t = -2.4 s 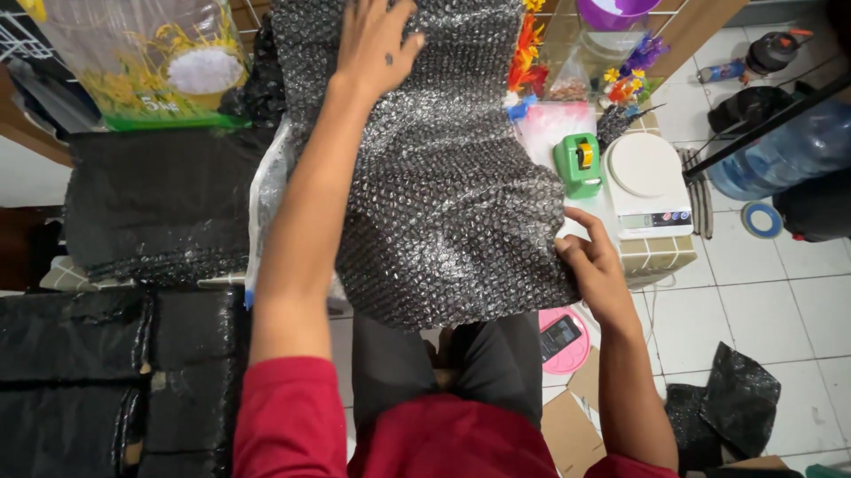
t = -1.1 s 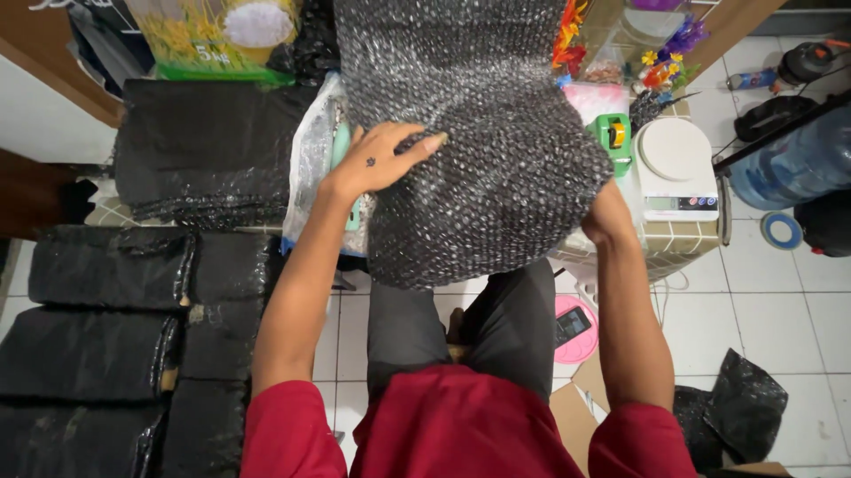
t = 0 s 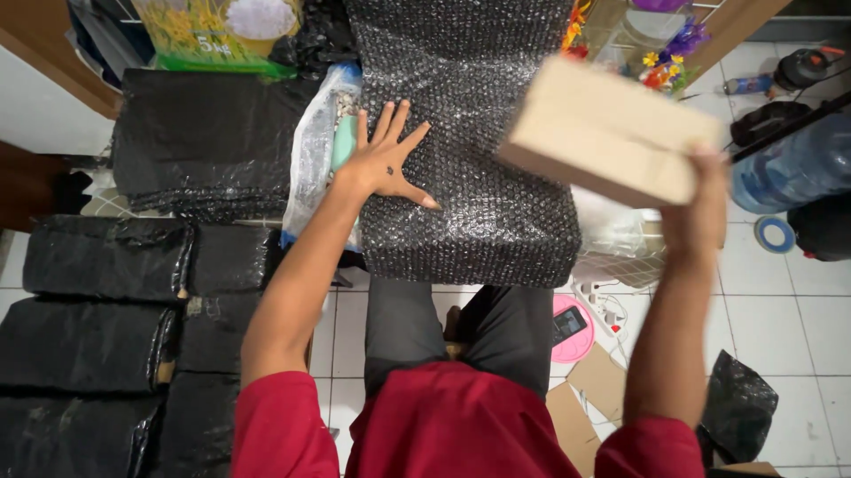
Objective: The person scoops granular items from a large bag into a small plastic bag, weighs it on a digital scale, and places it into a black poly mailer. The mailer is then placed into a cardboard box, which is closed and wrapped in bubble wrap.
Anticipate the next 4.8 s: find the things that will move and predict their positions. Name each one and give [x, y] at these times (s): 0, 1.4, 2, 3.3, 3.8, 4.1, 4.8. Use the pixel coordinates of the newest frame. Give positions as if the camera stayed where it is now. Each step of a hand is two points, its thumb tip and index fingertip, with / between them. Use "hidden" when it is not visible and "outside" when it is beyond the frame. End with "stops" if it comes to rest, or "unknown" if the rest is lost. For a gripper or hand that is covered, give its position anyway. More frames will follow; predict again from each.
black bubble wrap sheet: [465, 146] [464, 172] [459, 169] [467, 116] [475, 116] [476, 112] [472, 108]
brown cardboard box: [609, 133] [485, 163] [489, 152] [489, 152] [489, 152] [489, 152] hidden
left hand: [428, 195]/[414, 111] [424, 304]/[427, 303] [426, 293]/[458, 296] [474, 150]/[472, 123] [467, 139]/[469, 119] [467, 133]/[470, 117] [464, 120]/[460, 118]
right hand: [675, 157]/[667, 151] [556, 138]/[548, 138] [515, 255]/[541, 188] [574, 141]/[578, 134] [565, 194]/[594, 143] [600, 195]/[589, 191] [500, 139]/[513, 113]

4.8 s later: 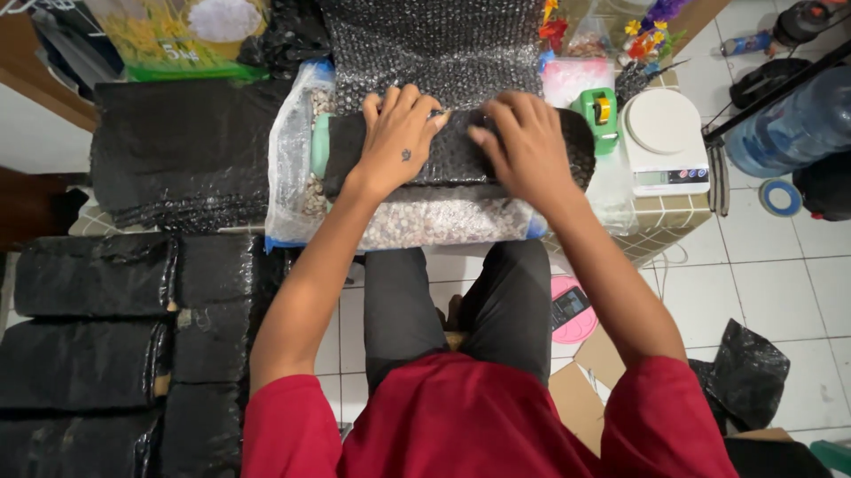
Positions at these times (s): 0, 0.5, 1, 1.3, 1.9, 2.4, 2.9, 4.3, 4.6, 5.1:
left hand: [439, 116]/[435, 115] [432, 110]/[432, 115] [431, 106]/[429, 114] [429, 104]/[431, 108] [478, 115]/[476, 84] [474, 112]/[473, 76] [472, 112]/[476, 96] [470, 134]/[478, 124] [468, 128]/[475, 126] [476, 128]/[482, 126]
right hand: [476, 134]/[487, 107] [483, 101]/[503, 109] [482, 94]/[504, 103] [480, 92]/[503, 103] [481, 89]/[499, 100] [481, 86]/[496, 96] [557, 138]/[579, 98] [515, 129]/[522, 95] [538, 165]/[536, 126] [525, 147]/[528, 138]

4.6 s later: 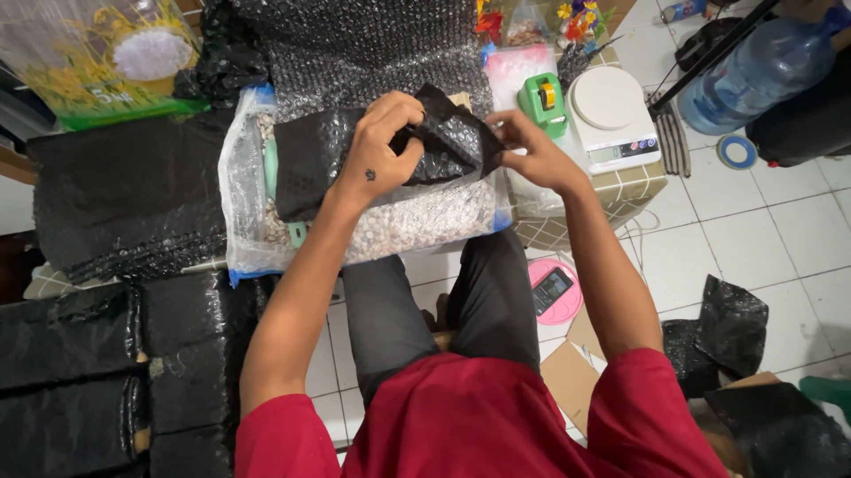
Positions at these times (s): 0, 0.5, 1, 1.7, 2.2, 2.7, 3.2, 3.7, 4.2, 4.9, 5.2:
left hand: [414, 134]/[419, 132] [422, 134]/[426, 132] [430, 138]/[429, 134] [430, 137]/[429, 135] [430, 138]/[429, 135] [429, 143]/[430, 131] [432, 140]/[431, 128] [444, 122]/[442, 68] [440, 109]/[427, 97] [447, 95]/[429, 89] [449, 91]/[431, 87]
right hand: [493, 160]/[486, 121] [480, 143]/[481, 134] [484, 127]/[480, 124] [491, 124]/[482, 122] [488, 127]/[485, 116] [489, 103]/[497, 104] [449, 159]/[452, 127] [467, 120]/[464, 110] [468, 123]/[468, 89] [476, 129]/[478, 112] [476, 137]/[477, 130]

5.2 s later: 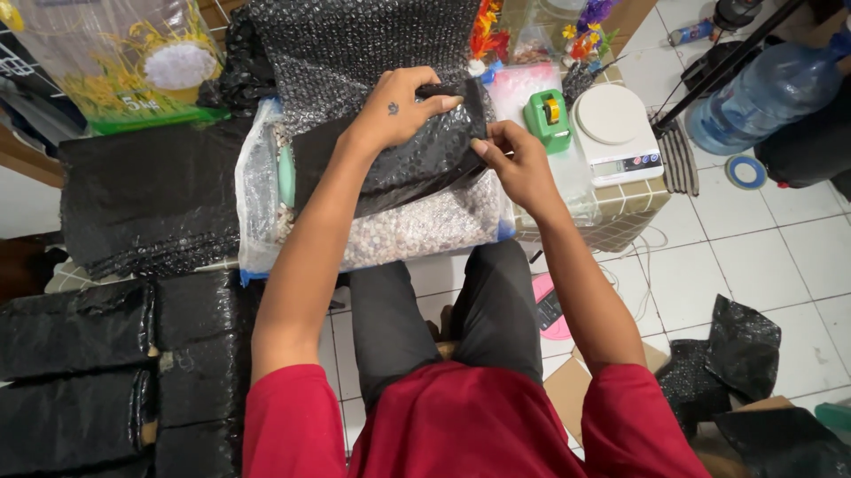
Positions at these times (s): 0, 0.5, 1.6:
left hand: [453, 104]/[436, 100] [452, 106]/[431, 104] [461, 122]/[451, 104]
right hand: [479, 147]/[480, 140] [475, 148]/[490, 120] [485, 143]/[474, 136]

